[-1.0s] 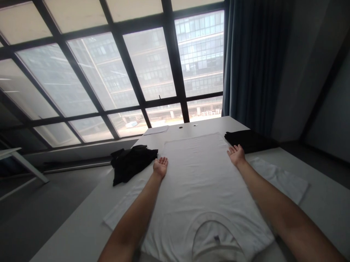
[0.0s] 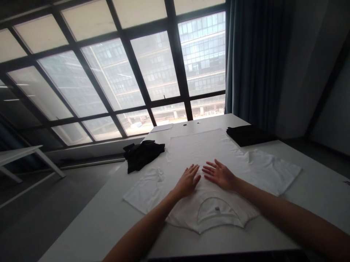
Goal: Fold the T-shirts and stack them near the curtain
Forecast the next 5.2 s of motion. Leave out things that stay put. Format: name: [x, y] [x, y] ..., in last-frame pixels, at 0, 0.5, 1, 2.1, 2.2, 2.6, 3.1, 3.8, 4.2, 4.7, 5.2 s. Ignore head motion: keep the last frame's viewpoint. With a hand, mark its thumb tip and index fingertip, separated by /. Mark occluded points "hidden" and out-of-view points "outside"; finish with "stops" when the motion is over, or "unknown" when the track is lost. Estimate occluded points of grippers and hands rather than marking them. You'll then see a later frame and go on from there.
left hand: [200, 176]/[199, 168] [203, 185]/[204, 174] [202, 184]/[203, 177] [203, 184]/[204, 177] [203, 186]/[204, 176] [202, 186]/[203, 175] [206, 190]/[209, 178] [207, 191]/[211, 179] unknown
right hand: [214, 160]/[206, 162] [213, 172]/[210, 163] [213, 176]/[211, 165] stops

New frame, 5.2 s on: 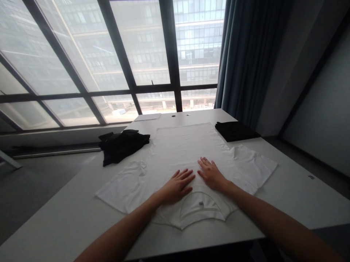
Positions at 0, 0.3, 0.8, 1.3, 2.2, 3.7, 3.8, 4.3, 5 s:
left hand: [192, 189]/[197, 176] [192, 190]/[197, 175] [192, 189]/[197, 176] [190, 184]/[189, 167] unknown
right hand: [199, 171]/[198, 161] [198, 173]/[197, 163] [198, 173]/[198, 162] [196, 174]/[196, 161] [197, 174]/[196, 163] [215, 173]/[211, 162] [215, 173]/[212, 161] [221, 165]/[218, 157] [255, 149]/[254, 146]

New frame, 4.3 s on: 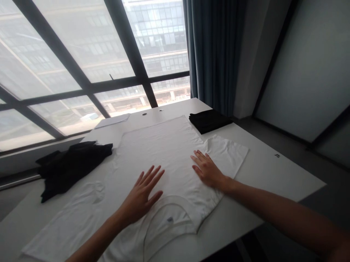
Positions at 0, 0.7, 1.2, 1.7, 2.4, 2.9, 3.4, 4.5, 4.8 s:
left hand: [162, 190]/[164, 170] [222, 206]/[229, 187] [220, 199]/[227, 184] [205, 166]/[209, 160] [189, 149]/[196, 149] [189, 147]/[195, 149] [191, 148]/[187, 139] [193, 159]/[187, 144] [189, 160]/[188, 143]
right hand: [193, 166]/[190, 157] [228, 139]/[227, 135] [238, 143]/[242, 140] [238, 144]/[240, 145] [240, 147]/[242, 145] [230, 132]/[231, 132] [193, 172]/[189, 163] [204, 148]/[202, 143] [203, 150]/[199, 143]

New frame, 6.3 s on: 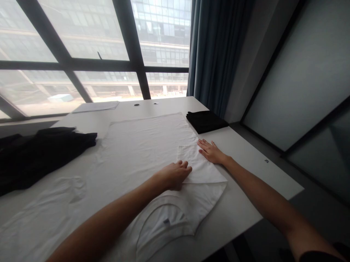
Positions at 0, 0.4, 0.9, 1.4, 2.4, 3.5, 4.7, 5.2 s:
left hand: [181, 183]/[187, 176] [175, 178]/[181, 183] [195, 161]/[198, 151] [193, 164]/[193, 151] [193, 163]/[192, 151] [188, 156]/[186, 146] unknown
right hand: [199, 150]/[196, 142] [199, 150]/[196, 143] [199, 150]/[196, 143] [199, 150]/[196, 142] [196, 144]/[195, 137] [196, 149]/[195, 141] stops

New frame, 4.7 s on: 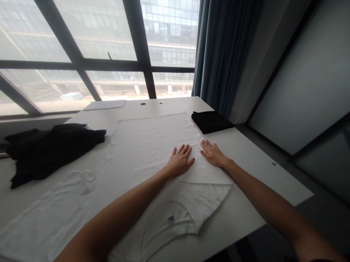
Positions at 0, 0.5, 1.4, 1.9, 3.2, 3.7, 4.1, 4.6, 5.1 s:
right hand: [201, 151]/[199, 143] [202, 149]/[200, 142] [203, 149]/[200, 142] [202, 150]/[200, 142] [206, 143]/[203, 135] [201, 151]/[199, 142] [198, 155]/[196, 144] stops

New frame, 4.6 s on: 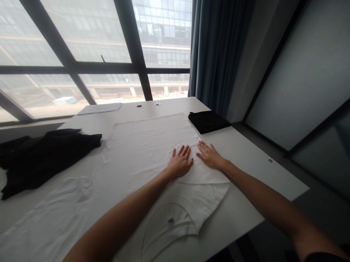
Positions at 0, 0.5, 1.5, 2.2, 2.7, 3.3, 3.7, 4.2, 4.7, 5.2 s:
left hand: [193, 159]/[191, 148] [193, 160]/[191, 148] [194, 161]/[192, 148] [233, 213]/[235, 185] [233, 216]/[237, 196] [228, 196]/[232, 181] [225, 196]/[231, 186] [222, 191]/[229, 187] [223, 184]/[227, 182] [223, 192]/[229, 181]
right hand: [196, 154]/[196, 144] [196, 154]/[195, 144] [196, 153]/[195, 144] [197, 151]/[195, 144] [198, 151]/[196, 143] [198, 146]/[198, 138] [195, 148]/[194, 141] [194, 149]/[194, 141] [195, 150]/[193, 143] [198, 147]/[196, 141]

